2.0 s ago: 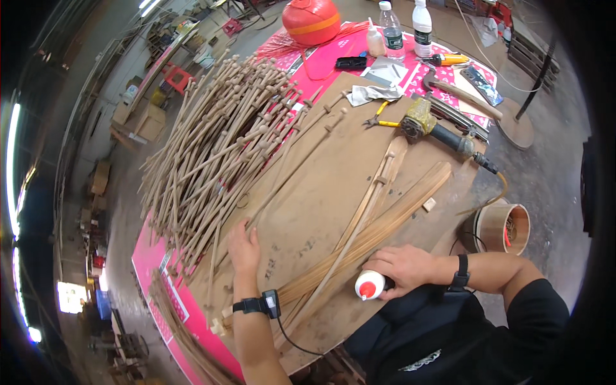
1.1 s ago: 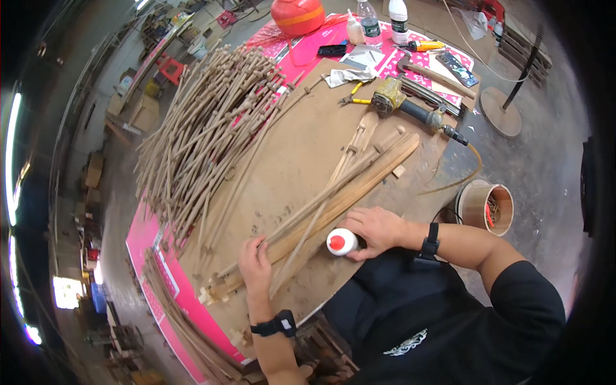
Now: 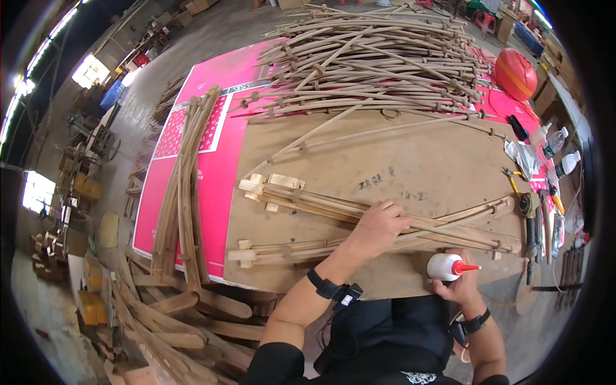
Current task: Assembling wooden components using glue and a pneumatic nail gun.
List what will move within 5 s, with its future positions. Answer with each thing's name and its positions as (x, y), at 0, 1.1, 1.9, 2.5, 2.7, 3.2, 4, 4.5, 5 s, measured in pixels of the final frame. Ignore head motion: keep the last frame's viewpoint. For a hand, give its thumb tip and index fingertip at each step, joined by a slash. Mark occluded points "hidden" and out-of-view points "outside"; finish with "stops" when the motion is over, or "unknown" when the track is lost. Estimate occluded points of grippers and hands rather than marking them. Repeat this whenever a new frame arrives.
white glue bottle with red nozzle: (446, 267) (446, 266) (431, 265) (505, 280) (523, 284) (519, 283) (527, 279) (519, 276) (517, 270)
thin wooden rod with knobs: (387, 215) (387, 213) (423, 224) (423, 222) (419, 221) stops
left hand: (404, 229)/(409, 222) (403, 228)/(408, 219) (385, 223)/(393, 216) (386, 221)/(390, 214) stops
right hand: (435, 280)/(448, 256) (434, 278)/(448, 255) (422, 279)/(438, 250) (491, 297)/(508, 278) (514, 296)/(528, 281) (515, 291)/(528, 279) (522, 287)/(532, 274) (513, 282)/(529, 270) (513, 273)/(527, 268)

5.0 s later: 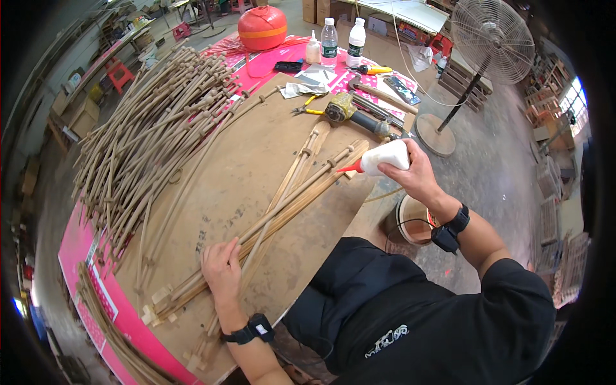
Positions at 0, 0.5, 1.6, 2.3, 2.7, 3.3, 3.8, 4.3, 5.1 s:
white glue bottle with red nozzle: (383, 159) (375, 156) (342, 190) (315, 203) (318, 205) (241, 251) (188, 293) (187, 290) (242, 237)
thin wooden rod with knobs: (260, 224) (259, 225) (255, 229) (250, 233) (249, 235) (225, 253) (248, 223) (253, 217) (228, 249)
left hand: (238, 249)/(235, 242) (239, 249)/(235, 242) (241, 247)/(238, 241) (242, 246)/(239, 238) (244, 245)/(241, 237) (249, 244)/(246, 235) (260, 234)/(251, 221) (254, 235)/(243, 217) (248, 240)/(248, 231)
right hand: (380, 167)/(391, 146) (371, 164)/(384, 142) (343, 201)/(352, 169) (318, 215)/(324, 180) (322, 218)/(326, 182) (260, 257)/(251, 217) (207, 300)/(191, 267) (207, 294)/(188, 267) (251, 218)/(247, 214)

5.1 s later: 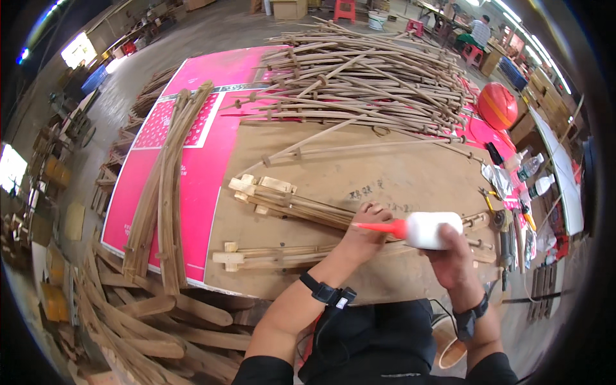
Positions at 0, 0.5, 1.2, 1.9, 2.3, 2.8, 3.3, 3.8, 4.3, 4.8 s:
white glue bottle with red nozzle: (428, 230) (505, 266) (428, 282) (423, 276) stops
yellow pneumatic nail gun: (504, 236) (504, 236) (504, 236) (504, 236) (504, 236) (501, 230) (507, 222) (465, 236) stops
thin wooden rod with knobs: (366, 218) (393, 225) (402, 231) (398, 232) (399, 230) (395, 229) stops
left hand: (386, 229)/(396, 224) (378, 230)/(383, 224) (374, 229)/(378, 223) (374, 231)/(378, 225) (377, 231)/(381, 224) (379, 233)/(383, 225) stops
right hand: (444, 226)/(429, 218) (511, 274)/(497, 261) (403, 289)/(422, 268) (403, 294)/(427, 263) (478, 265)/(497, 242) (495, 238)/(506, 225) (493, 236)/(497, 216) (456, 257)/(454, 246) (454, 257)/(453, 245) (454, 258)/(452, 241)

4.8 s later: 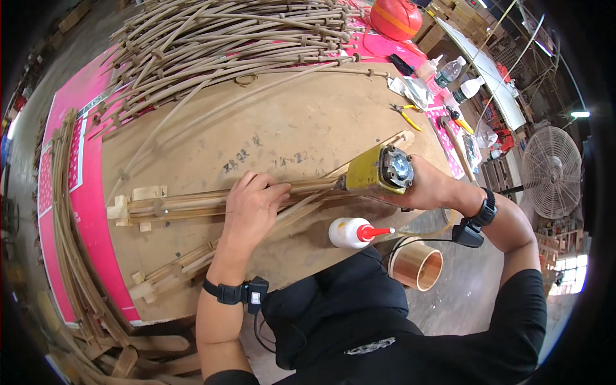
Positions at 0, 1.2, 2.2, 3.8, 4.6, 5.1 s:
white glue bottle with red nozzle: (350, 233) (350, 233) (332, 235) (299, 232) (321, 233) (333, 182)
yellow pneumatic nail gun: (388, 172) (432, 138) (435, 146) (441, 147) (457, 155) (457, 155)
thin wooden rod with knobs: (293, 188) (302, 185) (299, 189) (326, 174) (355, 186) (322, 267)
crossed wooden slat frame: (306, 196) (306, 196) (306, 196) (316, 181) (362, 180) (335, 249)
left hand: (283, 197)/(286, 188) (274, 196)/(275, 186) (217, 164)/(206, 146) (275, 212)/(270, 173) (296, 301)/(281, 251) (299, 336)/(278, 310)
right hand: (383, 200)/(373, 179) (429, 153)/(433, 133) (329, 252)/(330, 217) (425, 173)/(433, 160) (335, 258)/(349, 213) (332, 203)/(336, 177)

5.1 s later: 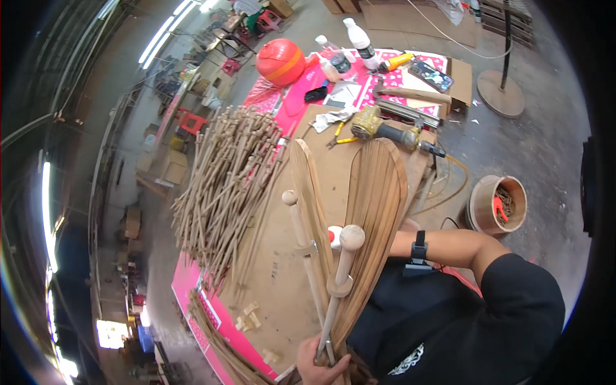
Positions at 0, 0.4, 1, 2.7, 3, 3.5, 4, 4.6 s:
thin wooden rod with knobs: (333, 306) (381, 327) (392, 334) (397, 314) (395, 311) (382, 319) (389, 320) (392, 313)
crossed wooden slat frame: (345, 289) (385, 313) (392, 318) (394, 288) (391, 285) (388, 297) (393, 302) (395, 298)
left hand: (347, 353)/(323, 340) (375, 350)/(357, 329) (367, 320)/(371, 297) (370, 294)/(387, 283) (369, 290)/(384, 280) (356, 291)/(369, 284) (360, 292)/(373, 278) (364, 286)/(379, 282)
right hand: (343, 252)/(336, 233) (395, 311)/(369, 291) (392, 324)/(374, 299) (493, 200)/(492, 199) (497, 197)/(497, 200) (505, 200)/(505, 201) (509, 199)/(510, 201) (502, 192)/(501, 193)

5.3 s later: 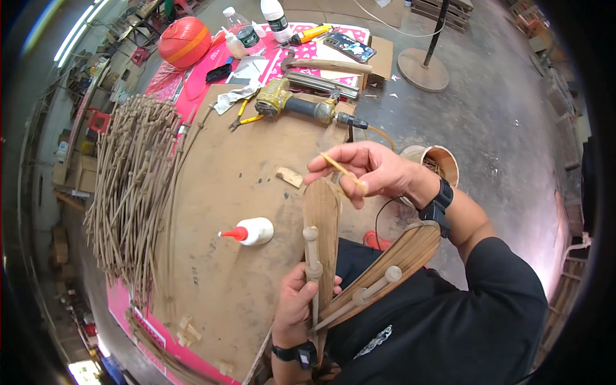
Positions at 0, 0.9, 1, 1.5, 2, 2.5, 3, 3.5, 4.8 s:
thin wooden rod with knobs: (346, 307) (357, 301) (357, 303) (366, 306) (370, 282) (355, 284) (330, 296) (323, 305) (220, 289)
crossed wooden slat frame: (332, 300) (337, 298) (337, 299) (342, 303) (349, 286) (334, 287) (306, 294) (303, 315) (240, 291)
yellow rubber band: (343, 170) (338, 241) (340, 243) (356, 230) (337, 229) (313, 201) (275, 189) (269, 204) hidden
left hand: (312, 284)/(320, 267) (325, 281)/(333, 268) (323, 285)/(331, 270) (333, 292)/(334, 272) (345, 274)/(338, 258) (328, 275)/(323, 259) (295, 285)/(294, 264) (312, 302)/(281, 281) (306, 365)/(279, 370)
right hand: (350, 187)/(311, 164) (359, 244)/(341, 235) (362, 230)/(362, 225) (357, 168)/(375, 177) (331, 190)/(345, 182) (360, 233)/(364, 227) (357, 297)/(344, 284) (329, 317)/(307, 301) (263, 304)/(199, 245)

